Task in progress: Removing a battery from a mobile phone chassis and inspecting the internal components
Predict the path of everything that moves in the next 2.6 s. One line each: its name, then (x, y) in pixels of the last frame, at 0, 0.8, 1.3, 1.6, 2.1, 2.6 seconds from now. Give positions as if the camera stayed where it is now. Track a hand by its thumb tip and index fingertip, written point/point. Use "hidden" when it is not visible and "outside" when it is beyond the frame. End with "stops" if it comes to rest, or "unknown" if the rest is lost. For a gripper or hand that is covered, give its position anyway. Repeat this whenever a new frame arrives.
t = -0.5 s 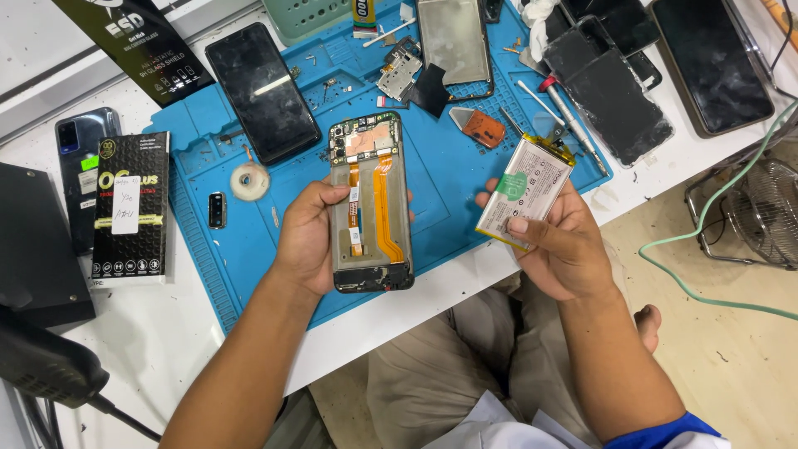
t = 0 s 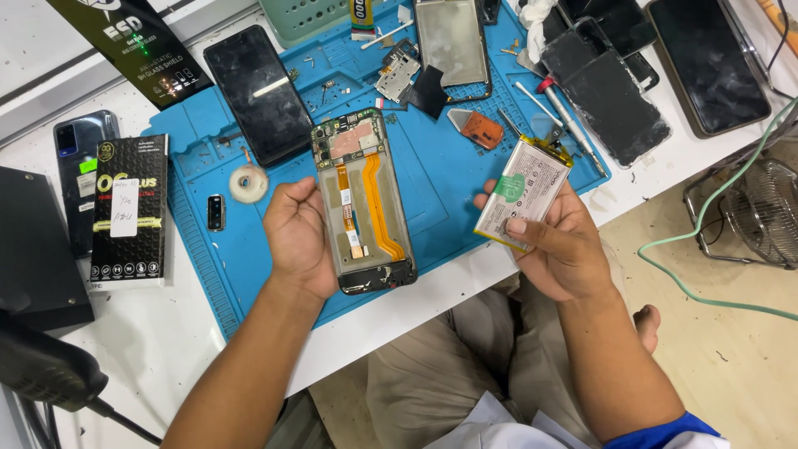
open phone chassis with orange flex cables: (364, 201) (349, 182) (351, 183) (356, 182) (363, 186) (368, 191)
left hand: (308, 182)/(352, 161) (296, 170)/(364, 140) (294, 168)/(370, 143) (296, 166)/(374, 142) (353, 199)/(386, 149) (366, 208)/(392, 158)

